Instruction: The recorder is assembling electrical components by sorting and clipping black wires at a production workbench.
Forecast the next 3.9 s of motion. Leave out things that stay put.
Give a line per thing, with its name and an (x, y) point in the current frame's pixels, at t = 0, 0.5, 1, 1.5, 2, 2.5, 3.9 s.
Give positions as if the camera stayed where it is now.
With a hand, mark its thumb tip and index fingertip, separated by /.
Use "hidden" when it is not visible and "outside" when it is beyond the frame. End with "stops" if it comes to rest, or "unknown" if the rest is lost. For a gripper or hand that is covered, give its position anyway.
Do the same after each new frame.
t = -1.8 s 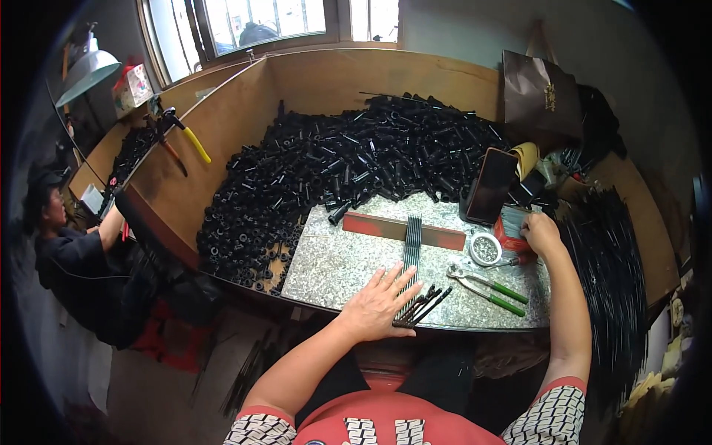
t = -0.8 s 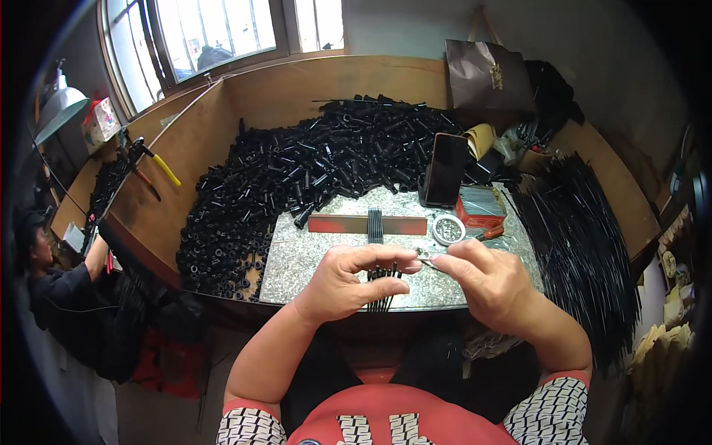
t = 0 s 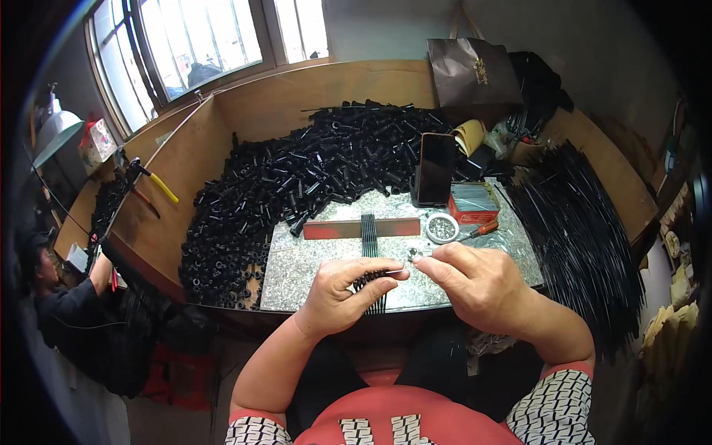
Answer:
bundle of black umbrella ribs: (373, 280) (374, 282) (374, 283) (376, 289) (389, 298) (389, 283) (364, 292)
left hand: (393, 281)/(400, 265) (389, 280)/(396, 265) (390, 284)/(395, 270) (402, 306)/(400, 278) (406, 317)/(401, 287) (393, 319)/(387, 274) (348, 297)/(369, 296)
right hand: (447, 276)/(425, 259) (449, 275)/(429, 259) (450, 276)/(428, 259) (440, 283)/(413, 266) (399, 304)/(378, 280) (418, 208)/(406, 185) (420, 255)/(395, 267)

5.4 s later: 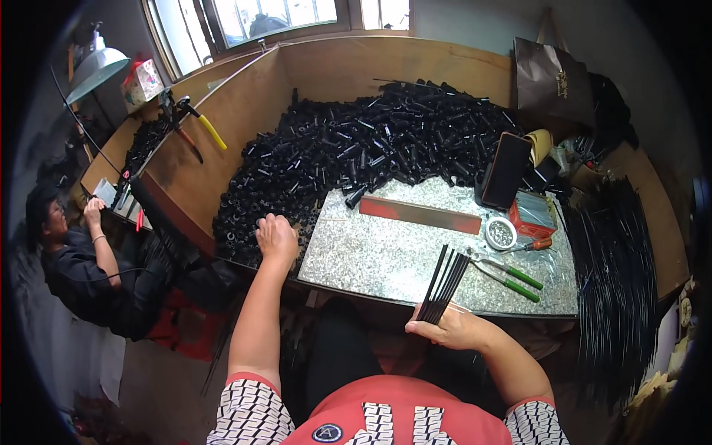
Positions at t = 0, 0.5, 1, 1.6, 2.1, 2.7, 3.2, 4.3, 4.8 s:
bundle of black umbrella ribs: (432, 309) (434, 304) (428, 308) (438, 348) (422, 334) (420, 332) (420, 329) (416, 331) (411, 333)
black plastic umbrella runner tube: hidden hidden hidden hidden hidden (308, 193) (325, 189) (374, 254) (380, 247)
left hand: (289, 227)/(284, 226) (353, 218)/(348, 212) (454, 268)/(472, 249) (450, 373)/(463, 255) (357, 205)/(348, 199) (319, 194)/(314, 194) (331, 194)/(323, 188) (381, 257)/(379, 246) (400, 244)/(397, 236)
right hand: (411, 326)/(423, 328) (411, 322)/(421, 323) (408, 330)/(411, 327) (416, 309)/(409, 315) (423, 299)/(422, 305) (425, 296)/(422, 305) (424, 296)/(421, 304) (420, 296)/(417, 305) (411, 300)/(409, 304)

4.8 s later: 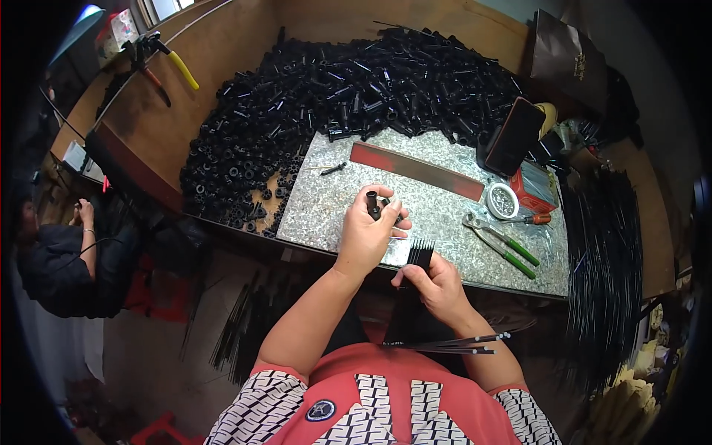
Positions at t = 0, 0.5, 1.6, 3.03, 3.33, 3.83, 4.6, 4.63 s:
black plastic umbrella runner tube: (373, 204) (354, 216) (364, 221) (361, 242) (364, 246) (357, 251) (350, 260) (352, 260)
slim black plastic umbrella top notch: (392, 214) (388, 220) (400, 226) (397, 233) (402, 240) (392, 238) (386, 245) (387, 245)
left hand: (397, 202)/(392, 192) (387, 216)/(388, 199) (395, 225)/(401, 209) (394, 250)/(400, 232) (398, 257)/(403, 237) (393, 253)/(394, 235) (386, 262)/(389, 241) (387, 263)/(390, 242)
right hand: (406, 266)/(403, 271) (408, 263)/(402, 271) (402, 262)/(395, 262) (396, 273)/(392, 268) (398, 271)/(393, 272) (391, 271)/(393, 281) (388, 278)/(399, 289) (388, 279)/(399, 289)

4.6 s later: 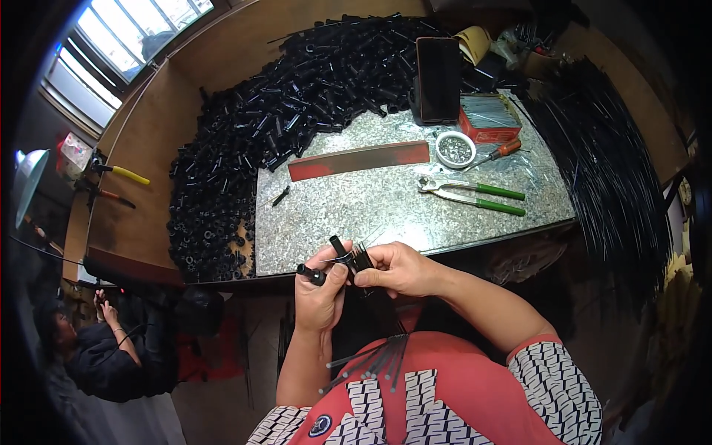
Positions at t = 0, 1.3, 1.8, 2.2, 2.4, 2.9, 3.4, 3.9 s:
black plastic umbrella runner tube: (311, 275) (315, 278) (331, 275) (332, 273) (332, 269) (301, 220) (313, 210) (332, 217)
slim black plastic umbrella top notch: (339, 248) (339, 247) (356, 240) (357, 240) (358, 237) (355, 238) (352, 239) hidden
left hand: (344, 265)/(343, 243) (334, 260)/(347, 243) (344, 254)/(358, 236) (349, 256)/(362, 238) (348, 254)/(366, 237) (285, 201)/(305, 202) (310, 193)/(325, 196) (356, 219)/(339, 210)
right hand: (354, 279)/(373, 283) (356, 272)/(361, 278) (368, 284)/(358, 276) (369, 282)/(366, 282) (371, 281)/(367, 282) (364, 281)/(362, 287) (361, 282)/(360, 286) (358, 281)/(355, 285)

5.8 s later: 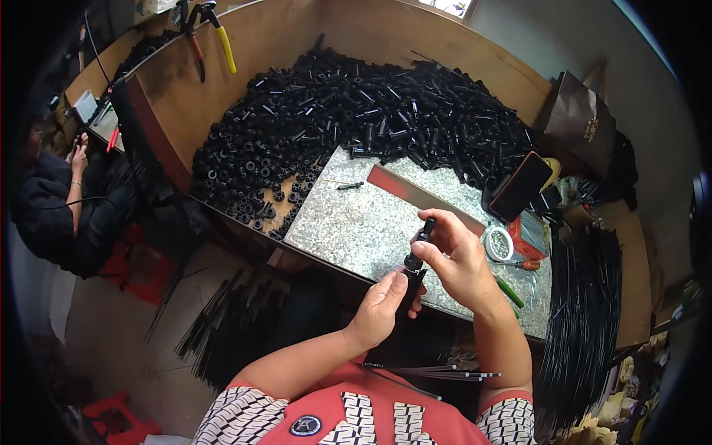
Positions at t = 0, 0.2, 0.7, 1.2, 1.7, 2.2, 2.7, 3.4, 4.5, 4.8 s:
bundle of black umbrella ribs: (400, 311) (398, 313) (397, 313) (392, 313) (391, 317) (386, 311) (377, 319) (374, 315) (370, 315) (355, 296)
thin metal tie wire: hidden hidden hidden hidden hidden hidden hidden (392, 271) (394, 268) (376, 268)
black plastic umbrella runner tube: (422, 243) (415, 247) (416, 244) (411, 244) (405, 245) (397, 240) (384, 244) (371, 248) (366, 245) (353, 223)
left hand: (401, 272)/(422, 283) (403, 272)/(422, 287) (400, 268)/(419, 284) (397, 268)/(414, 267) (393, 269)/(414, 269) (388, 267)/(409, 267) (374, 270)/(392, 260) (365, 276)/(389, 266) (365, 265)/(390, 254) (337, 249)/(352, 230)
right hand: (417, 245)/(422, 216) (413, 250)/(416, 219) (411, 247)/(415, 223) (408, 250)/(416, 226) (404, 277)/(410, 271) (396, 284)/(411, 270) (385, 292)/(382, 304) (383, 290)/(376, 304) (377, 292)/(386, 303) (363, 276)/(375, 288)

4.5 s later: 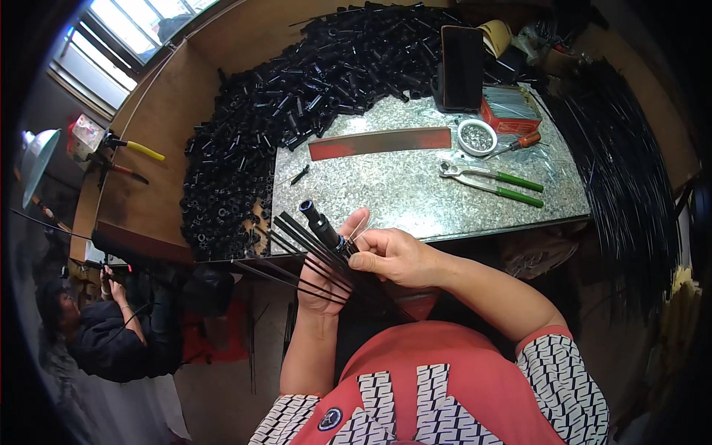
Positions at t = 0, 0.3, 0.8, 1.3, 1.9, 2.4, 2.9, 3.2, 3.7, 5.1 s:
bundle of black umbrella ribs: (358, 284) (332, 274) (287, 279) (279, 286) (278, 273) (260, 275) (262, 280) (264, 285) (269, 294) (295, 293)
thin metal tie wire: (358, 228) (339, 239) (306, 256) (291, 263) (292, 254) (281, 267) (292, 270) (291, 270) hidden hidden
black plastic umbrella runner tube: (319, 224) (295, 213) (261, 238) (254, 257) (255, 246) (245, 263) (244, 269) (238, 273) (249, 288) (287, 290)
green-handled pincers: (492, 182) (492, 182) (492, 182) (492, 182) (492, 182) (492, 182) (492, 182) (492, 182) (492, 182) (402, 234)
left hand: (323, 243)/(353, 216) (289, 244)/(303, 218) (288, 261)/(274, 249) (277, 276)/(265, 262) (286, 280)/(254, 247) (280, 266)/(257, 254) (286, 269)/(269, 264) (290, 274)/(272, 270) (302, 280)/(284, 268) (348, 306)/(314, 269)
right hand: (349, 260)/(371, 265) (327, 253)/(350, 257) (299, 275)/(319, 268) (296, 287)/(317, 281) (295, 273)/(315, 270) (291, 278)/(304, 276) (299, 279)/(310, 276) (298, 285)/(308, 277) (352, 285)/(357, 265) (422, 230)/(429, 220)

